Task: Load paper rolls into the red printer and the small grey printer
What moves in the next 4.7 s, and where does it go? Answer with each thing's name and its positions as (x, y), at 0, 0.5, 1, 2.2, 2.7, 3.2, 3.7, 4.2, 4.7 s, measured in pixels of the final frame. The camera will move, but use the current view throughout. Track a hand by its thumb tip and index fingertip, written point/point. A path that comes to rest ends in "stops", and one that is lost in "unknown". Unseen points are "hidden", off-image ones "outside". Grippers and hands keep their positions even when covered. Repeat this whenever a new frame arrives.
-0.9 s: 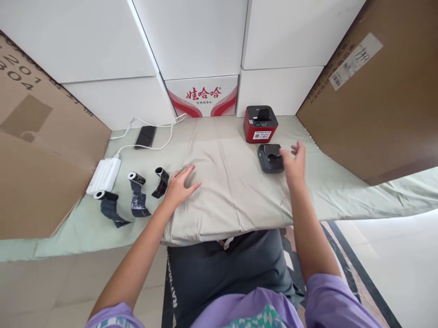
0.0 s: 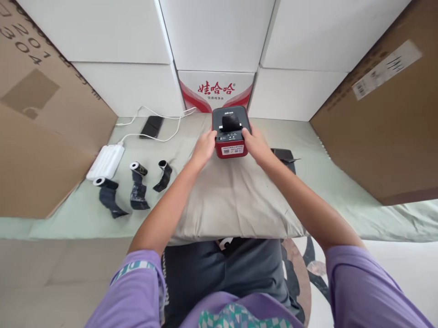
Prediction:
red printer: (231, 132) (214, 157) stops
black paper roll: hidden hidden hidden hidden (215, 154) (214, 154) (172, 153) (116, 176) (114, 179)
left hand: (217, 131)/(224, 132) (197, 158)/(203, 150) (198, 158)/(202, 147) (201, 161)/(202, 147) (203, 150)/(206, 145) (210, 154)/(212, 152) (175, 146)/(171, 135) (128, 171)/(118, 165) (123, 173)/(122, 166)
right hand: (242, 128)/(240, 126) (225, 158)/(226, 149) (228, 162)/(230, 149) stops

